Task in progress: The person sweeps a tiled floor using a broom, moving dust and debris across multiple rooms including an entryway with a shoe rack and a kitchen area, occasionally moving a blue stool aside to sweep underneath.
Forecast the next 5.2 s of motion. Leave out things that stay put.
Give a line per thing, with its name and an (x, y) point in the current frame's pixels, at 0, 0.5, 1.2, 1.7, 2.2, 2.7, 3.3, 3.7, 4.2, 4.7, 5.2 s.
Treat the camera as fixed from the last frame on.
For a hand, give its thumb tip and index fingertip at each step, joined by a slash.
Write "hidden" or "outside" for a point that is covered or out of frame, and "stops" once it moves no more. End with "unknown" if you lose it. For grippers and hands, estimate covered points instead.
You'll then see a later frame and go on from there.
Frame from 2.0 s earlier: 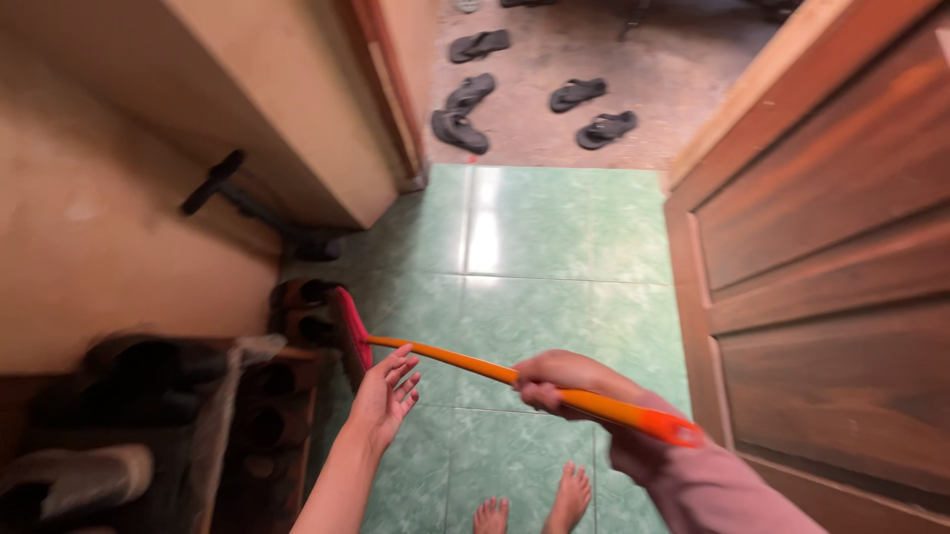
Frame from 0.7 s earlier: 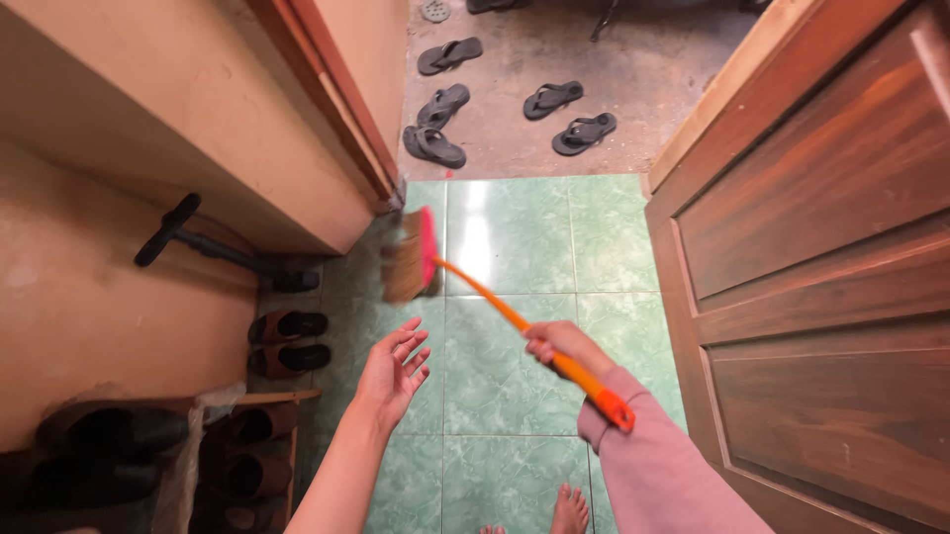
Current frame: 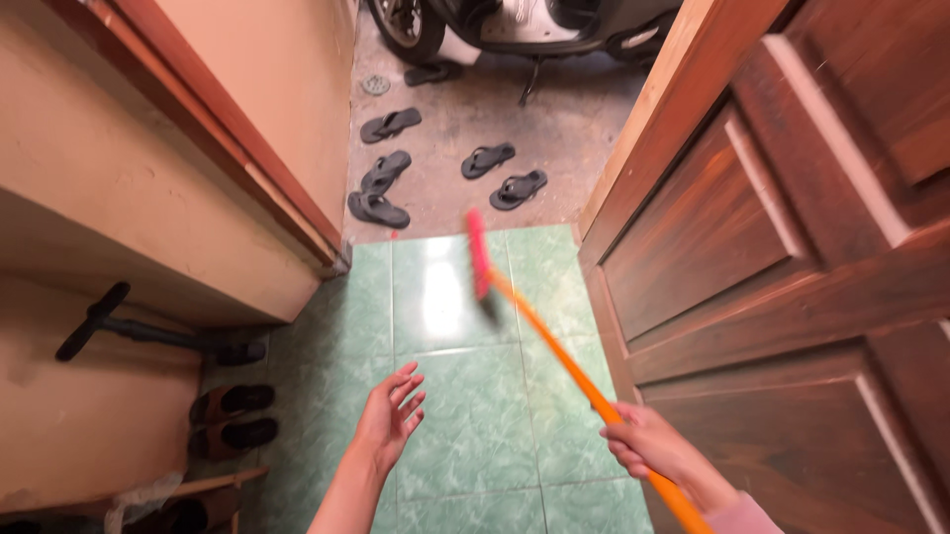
orange-handled broom with pink head: (549, 341) (573, 290) (546, 411) outside outside outside hidden hidden hidden hidden hidden
left hand: (405, 377)/(415, 363) (442, 396)/(450, 378) (444, 398)/(461, 386) outside outside outside unknown
right hand: (603, 432)/(609, 430) (592, 339)/(592, 343) (549, 506)/(551, 488) outside outside outside unknown

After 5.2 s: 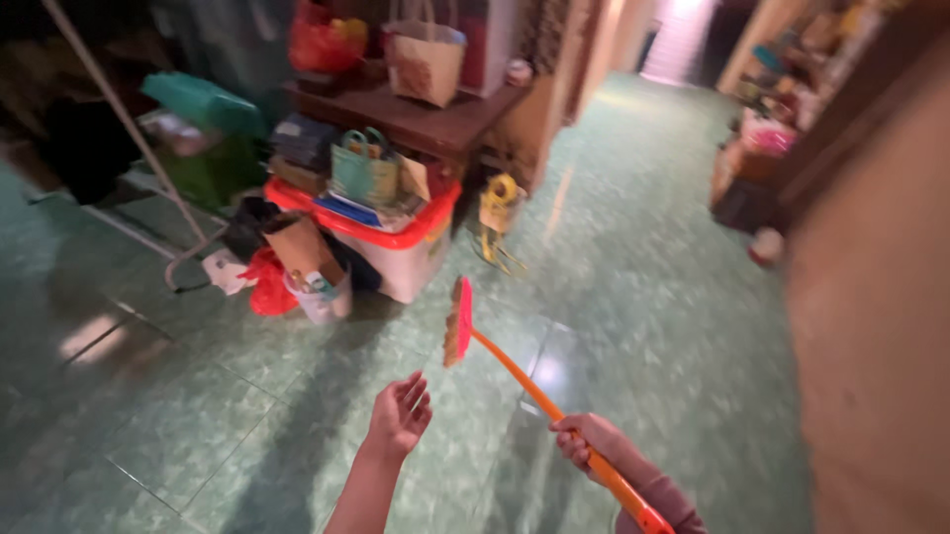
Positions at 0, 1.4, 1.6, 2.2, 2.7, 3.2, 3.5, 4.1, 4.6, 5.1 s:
orange-handled broom with pink head: (522, 380) (342, 322) (369, 300) (325, 303) (369, 333) (341, 328) (339, 393) (312, 338) (244, 411) (262, 319)
left hand: (407, 383)/(419, 374) (308, 389)/(315, 377) (297, 394)/(300, 383) (296, 409)/(296, 400) (295, 425)/(295, 417) (265, 510)/(262, 500) outside/(251, 525) outside (195, 515)/(196, 499) (157, 473)/(161, 461)
right hand: (560, 426)/(562, 431) (386, 323)/(394, 326) (423, 304)/(424, 304) (369, 302)/(378, 301) (374, 332)/(377, 336) (367, 339)/(367, 346) (342, 383)/(343, 391) (344, 339)/(352, 334) (264, 400)/(267, 394) (313, 317)/(318, 314)

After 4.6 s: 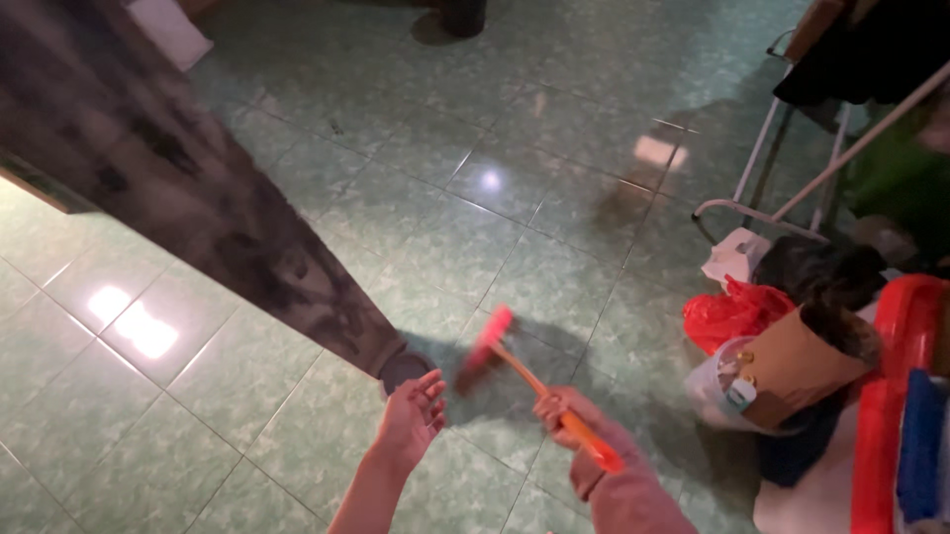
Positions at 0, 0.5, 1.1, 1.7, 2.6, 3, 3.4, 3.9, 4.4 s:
orange-handled broom with pink head: (530, 378) (645, 363) (534, 283) (609, 330) (668, 269) (561, 198) (655, 209) (587, 213) (683, 176)
left hand: (418, 382)/(436, 373) (459, 331)/(474, 326) (464, 282)/(481, 279) (463, 249)/(480, 249) (495, 223)/(509, 225) (506, 207)/(518, 208) (515, 184)/(525, 185) (509, 175)/(522, 176) (516, 159)/(526, 159)
right hand: (544, 395)/(551, 396) (662, 429)/(670, 436) (587, 320)/(567, 322) (574, 340)/(568, 343) (644, 314)/(641, 315) (609, 225)/(596, 227) (689, 262)/(687, 266) (624, 229)/(620, 233) (688, 216)/(690, 214)

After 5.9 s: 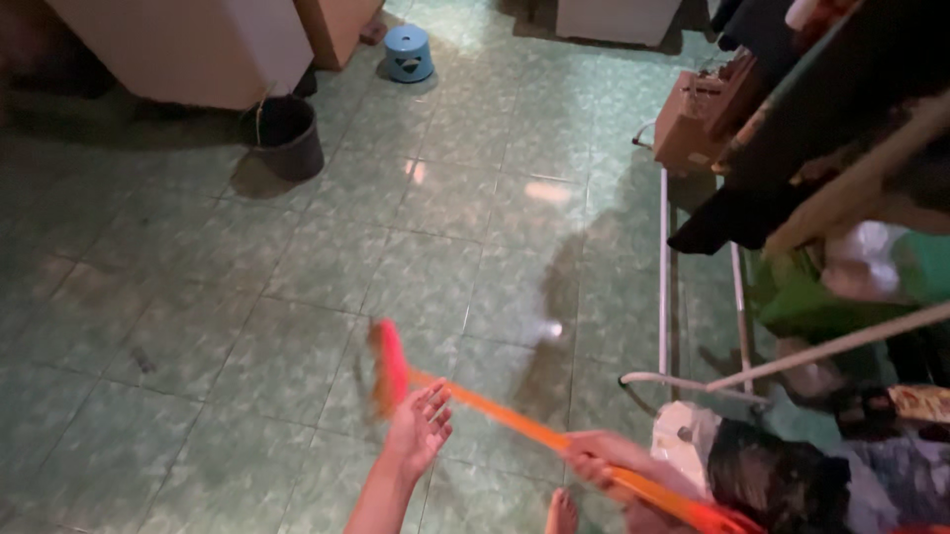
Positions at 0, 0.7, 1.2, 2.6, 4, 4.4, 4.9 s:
orange-handled broom with pink head: (497, 412) (597, 366) (532, 297) (542, 353) (513, 333) (637, 265) (571, 283)
left hand: (426, 392)/(440, 383) (443, 352)/(457, 343) (467, 325)/(479, 320) (425, 360)/(440, 354) (431, 327)/(446, 323) (477, 283)/(491, 281) (495, 259)/(508, 255)
right hand: (581, 440)/(570, 440) (589, 413)/(586, 409) (581, 357)/(572, 340) (497, 361)/(501, 358) (555, 365)/(550, 376) (644, 306)/(645, 307) (589, 292)/(584, 309)

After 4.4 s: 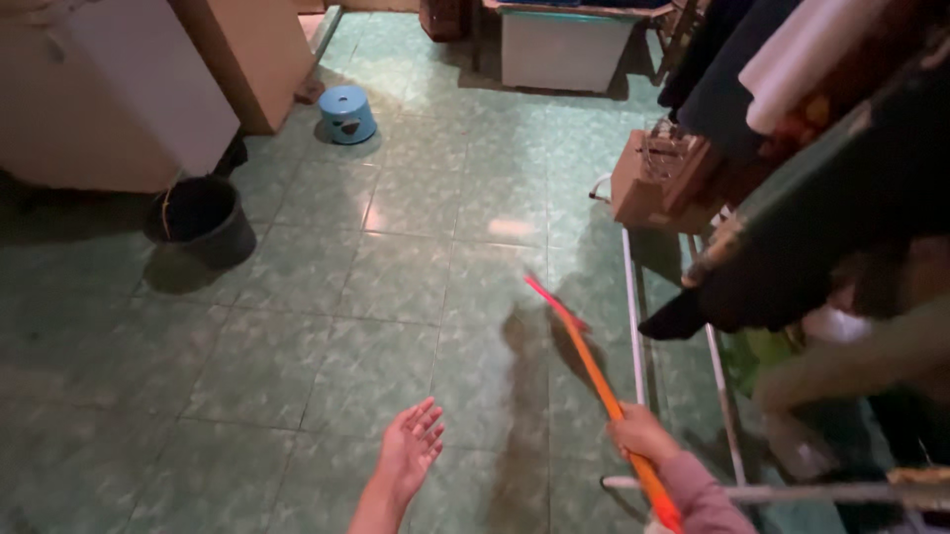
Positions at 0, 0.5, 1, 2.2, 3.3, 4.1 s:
orange-handled broom with pink head: (592, 371) (521, 402) (608, 310) (588, 300) (589, 288) (459, 362)
left hand: (413, 410)/(431, 400) (434, 373)/(449, 363) (453, 349)/(468, 342) (421, 334)/(436, 334) (438, 354)/(452, 352) (421, 379)/(438, 373)
right hand: (604, 421)/(605, 421) (542, 413)/(538, 434) (616, 353)/(609, 344) (585, 334)/(585, 334) (587, 328)/(595, 312) (532, 418)/(526, 398)

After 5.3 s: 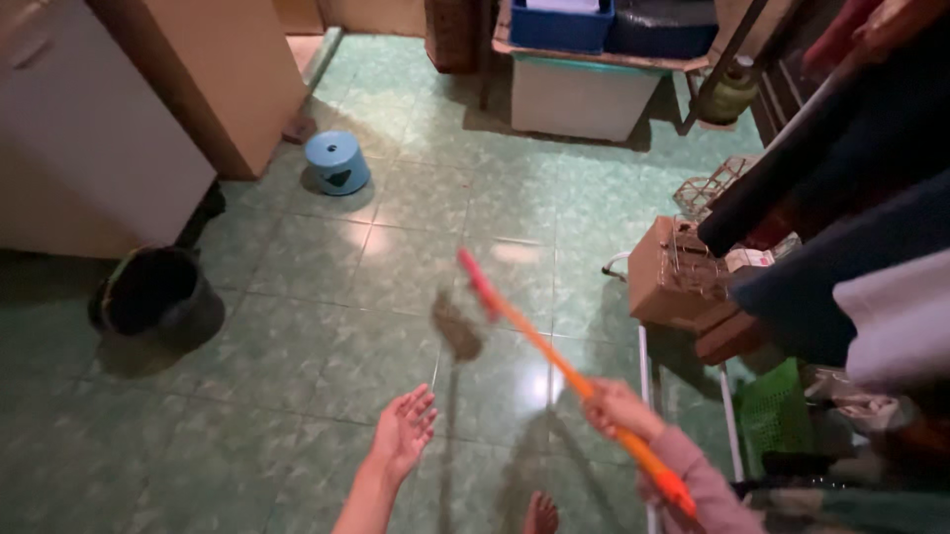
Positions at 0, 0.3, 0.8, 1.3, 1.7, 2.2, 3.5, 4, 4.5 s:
orange-handled broom with pink head: (549, 353) (614, 321) (508, 336) (596, 265) (512, 278) (607, 225) (621, 237) (654, 197) (583, 208)
left hand: (407, 399)/(425, 388) (427, 381)/(444, 371) (450, 340)/(463, 334) (467, 271)/(480, 268) (466, 248)/(478, 251) (489, 229)/(502, 231) (526, 182)/(539, 191) (522, 184)/(533, 194) (527, 169)/(538, 177)
right hand: (588, 405)/(581, 395) (601, 350)/(600, 345) (561, 356)/(558, 362) (589, 298)/(591, 300) (551, 302)/(545, 305) (596, 256)/(598, 258) (602, 252)/(606, 255) (674, 234)/(672, 233) (595, 215)/(587, 216)

